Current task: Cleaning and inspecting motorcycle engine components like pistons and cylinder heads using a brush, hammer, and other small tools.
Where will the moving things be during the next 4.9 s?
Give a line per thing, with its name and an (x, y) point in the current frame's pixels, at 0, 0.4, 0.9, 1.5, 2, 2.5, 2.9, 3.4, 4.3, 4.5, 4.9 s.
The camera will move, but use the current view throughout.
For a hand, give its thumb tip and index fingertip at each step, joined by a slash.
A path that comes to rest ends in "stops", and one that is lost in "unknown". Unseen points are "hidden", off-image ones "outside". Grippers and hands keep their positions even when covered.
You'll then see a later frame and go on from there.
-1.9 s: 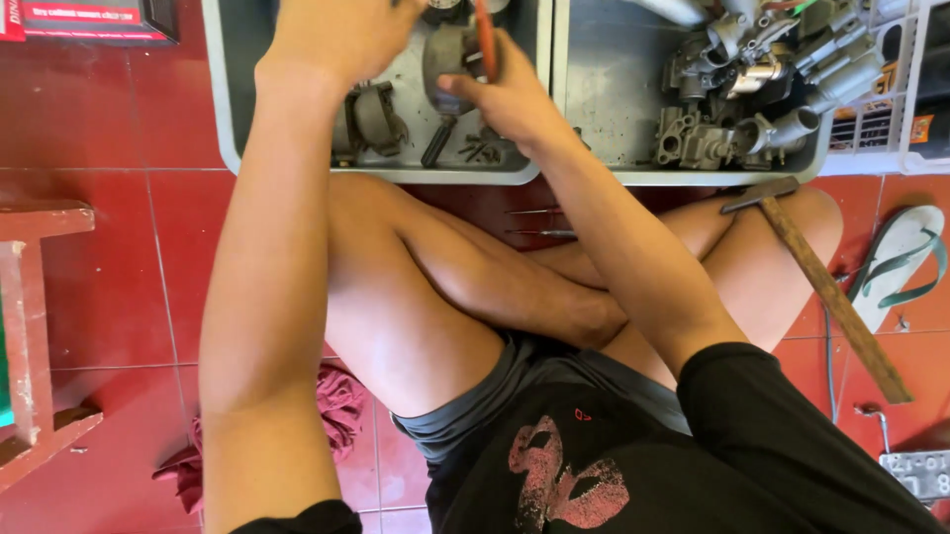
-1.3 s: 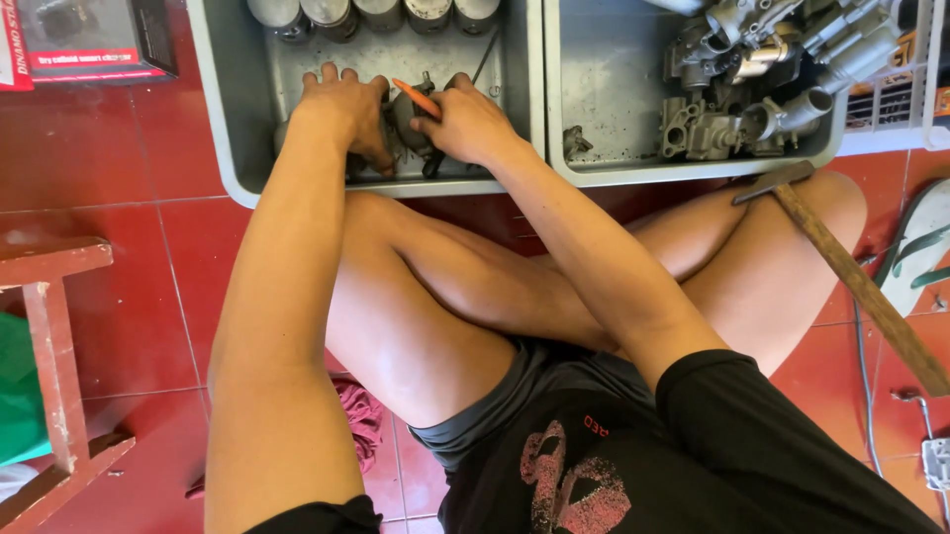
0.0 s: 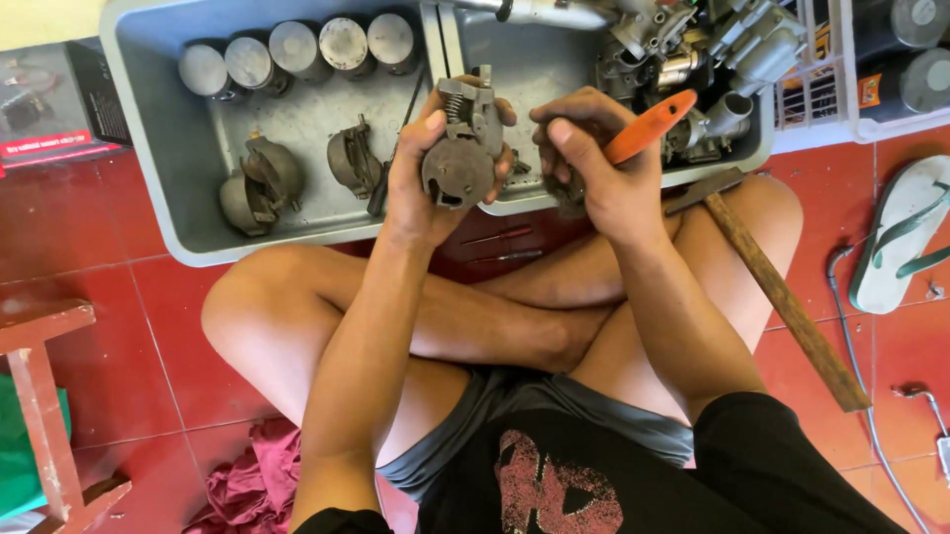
metal valve housing with spring and lever: (460, 145) (476, 162) (487, 120) (475, 133) (466, 132) (445, 125) (459, 138) (466, 135) (268, 193) (243, 197) (268, 196)
orange-handled brush: (623, 144) (596, 107) (606, 93) (570, 110) (542, 124) (553, 112) (523, 142) (536, 110) (359, 255) (279, 282) (225, 255)
wooden-handled hammer: (772, 282) (772, 282) (772, 282) (772, 282) (772, 282) (772, 282) (772, 282) (772, 282) (772, 282) (772, 282) (754, 268)
left hand: (435, 118)/(475, 80) (463, 151)/(486, 119) (449, 129)/(484, 85) (480, 129)/(469, 112) (455, 109)/(471, 117) (431, 110)/(446, 110) (452, 119)/(457, 125) (490, 146)/(447, 117) (223, 164)/(271, 121) (222, 162)/(251, 119) (323, 159)/(285, 128)
right hand: (556, 128)/(540, 120) (548, 125)/(538, 111) (557, 107)/(560, 114) (550, 112)/(550, 145) (530, 121)/(530, 150) (537, 116)/(534, 107) (519, 138)/(525, 151) (541, 111)/(529, 122) (418, 174)/(421, 167) (412, 206)/(420, 147) (701, 264)/(750, 232)

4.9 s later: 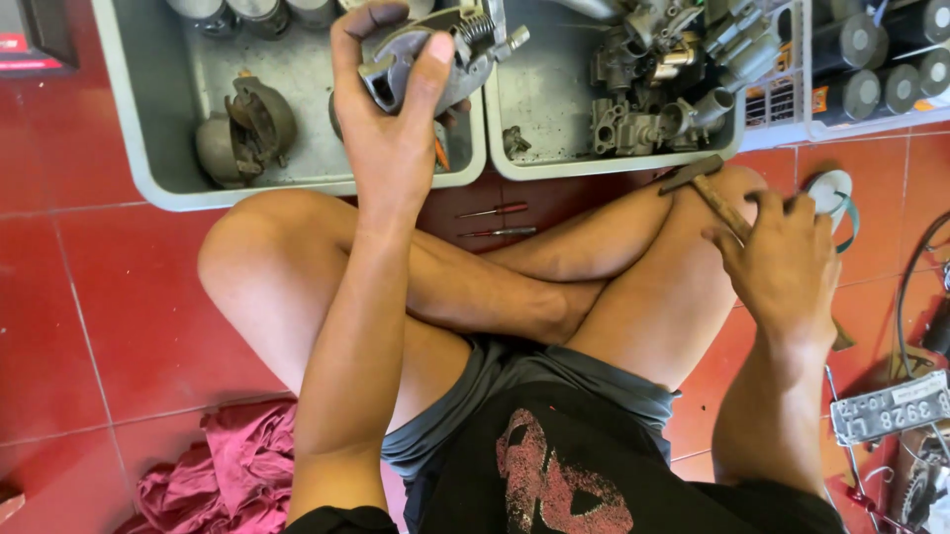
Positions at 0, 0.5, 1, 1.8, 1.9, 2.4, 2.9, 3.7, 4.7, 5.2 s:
metal valve housing with spring and lever: (438, 56) (473, 78) (478, 85) (499, 103) (509, 111) (532, 136) (518, 114) (456, 80) (452, 91) (445, 79)
wooden-handled hammer: (745, 234) (786, 227) (676, 174) (583, 283) (577, 267) (577, 245) (577, 245) (855, 204) (841, 320) (830, 163)
left hand: (441, 55)/(398, 18) (472, 75)/(451, 36) (473, 77)/(469, 48) (504, 97)/(494, 66) (519, 111)/(510, 77) (561, 156)/(531, 114) (539, 135)/(507, 68) (427, 65)/(438, 20) (425, 68)/(440, 41) (411, 56)/(433, 40)
right hand: (712, 225)/(754, 196) (775, 251)/(760, 211) (698, 218)/(676, 184) (626, 292)/(606, 260) (632, 249)/(609, 216) (629, 135)/(613, 190) (571, 175)/(574, 197) (792, 262)/(765, 207) (671, 270)/(668, 261) (750, 233)/(793, 177)

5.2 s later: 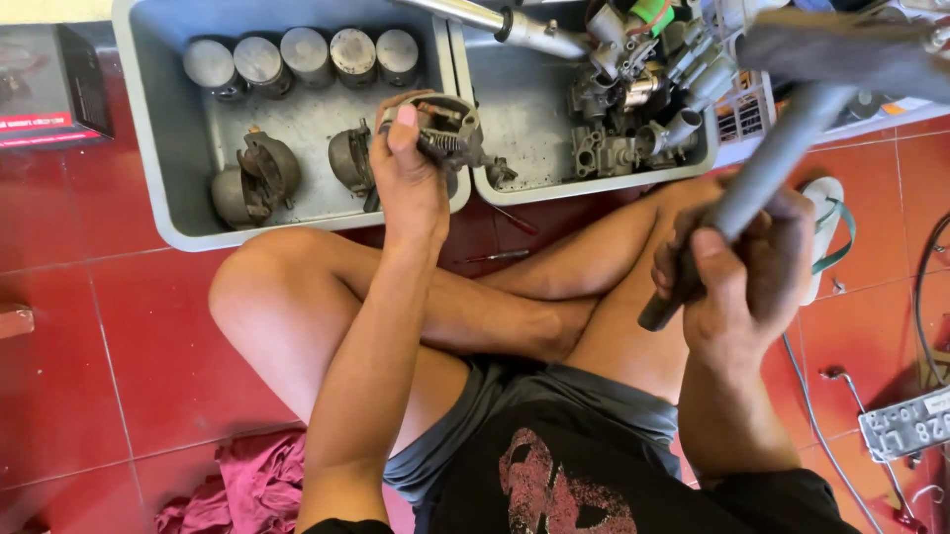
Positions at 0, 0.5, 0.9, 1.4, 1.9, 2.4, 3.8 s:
metal valve housing with spring and lever: (436, 132) (494, 141) (501, 163) (502, 164) (469, 142) (481, 151) (494, 148)
wooden-handled hammer: (760, 175) (586, 153) (605, 146) (582, 153) (582, 202) (598, 290) (612, 224)
left hand: (407, 115)/(425, 102) (480, 121)/(474, 114) (525, 149)/(512, 128) (499, 131)/(506, 170) (473, 117)/(451, 126) (490, 137)/(463, 126) (508, 134)/(475, 133)
right hand: (708, 241)/(736, 190) (561, 146)/(561, 161) (576, 138)/(582, 155) (550, 166)/(556, 172) (575, 222)/(578, 190) (565, 264)/(556, 241) (545, 139)/(549, 151)

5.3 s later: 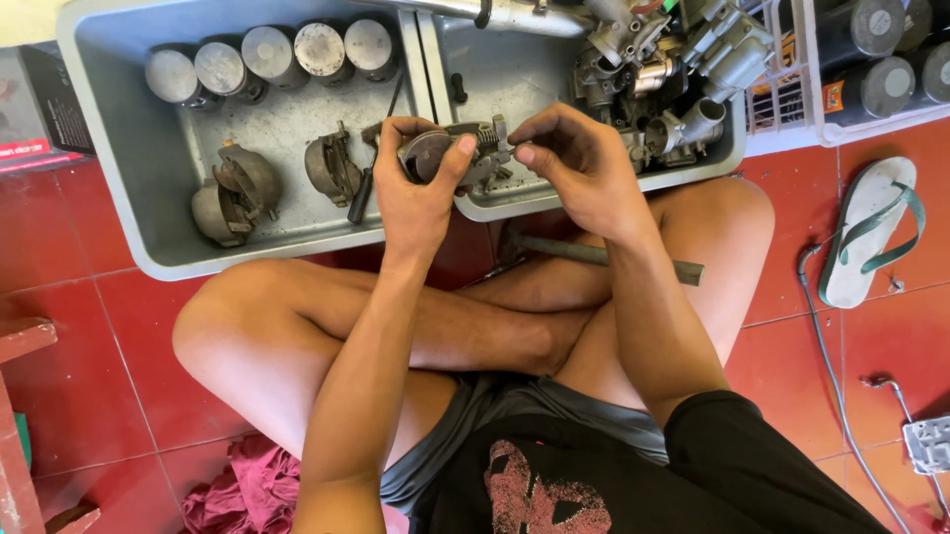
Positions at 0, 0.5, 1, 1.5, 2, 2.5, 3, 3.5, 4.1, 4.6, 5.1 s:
left hand: (461, 140)/(428, 137) (465, 138)/(431, 135) (461, 143)/(439, 130) (461, 137)/(422, 104) (477, 150)/(434, 117) (476, 150)/(430, 117) (475, 149)/(429, 118) (465, 153)/(427, 118) (470, 156)/(425, 119) (490, 162)/(433, 119) (491, 157)/(440, 114)
right hand: (517, 147)/(518, 151) (526, 158)/(516, 130) (524, 161)/(522, 161) (505, 143)/(512, 159) (513, 136)/(514, 158) (513, 137)/(520, 162) (511, 154)/(511, 145) (523, 158)/(518, 150) (513, 149)/(515, 134) (538, 111)/(534, 175) (538, 113)/(530, 166)

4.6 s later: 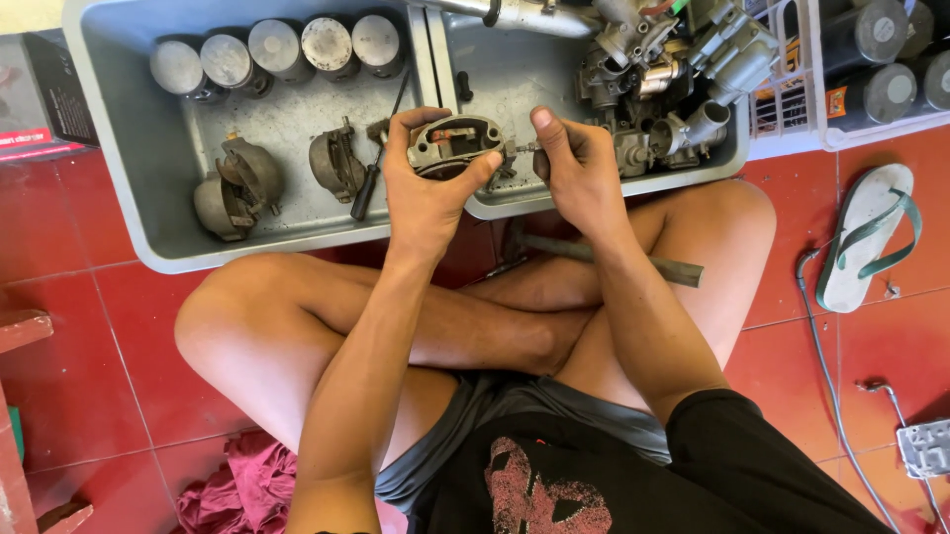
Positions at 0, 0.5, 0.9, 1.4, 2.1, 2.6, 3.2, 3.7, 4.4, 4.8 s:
right hand: (548, 110)/(542, 173) (548, 111)/(538, 165) (541, 134)/(539, 144) (539, 122)/(539, 162) (533, 123)/(536, 171) (530, 131)/(530, 161) (534, 126)/(531, 170) (541, 127)/(536, 132) (535, 124)/(530, 155) (537, 123)/(537, 163)

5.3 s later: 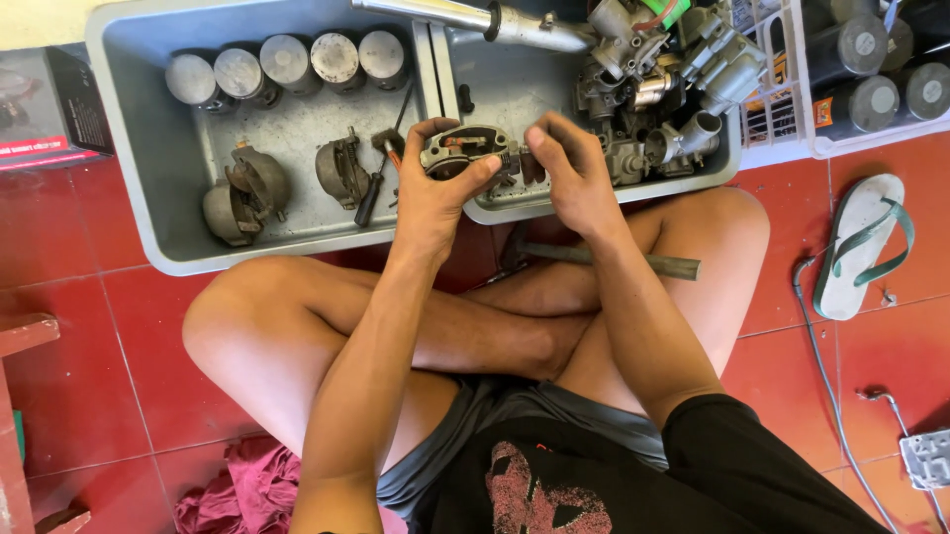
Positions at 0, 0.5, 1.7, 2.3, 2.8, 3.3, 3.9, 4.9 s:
metal valve housing with spring and lever: (468, 154) (468, 151) (472, 151) (453, 123) (402, 127) (378, 135) (394, 141) (432, 171)
wooden-handled hammer: (583, 255) (583, 255) (583, 255) (583, 255) (602, 256) (728, 237) (623, 257) (598, 238)
left hand: (500, 160)/(456, 122) (501, 158)/(455, 119) (503, 157)/(456, 117) (428, 109)/(429, 106) (372, 137)/(385, 93) (380, 148)/(355, 91) (398, 165)/(379, 98) (443, 189)/(417, 127)
right hand: (533, 130)/(534, 170) (539, 128)/(534, 169) (541, 120)/(533, 161) (508, 153)/(517, 157) (552, 239)/(563, 244) (759, 206)/(729, 128) (618, 239)/(607, 181) (536, 211)/(556, 160)

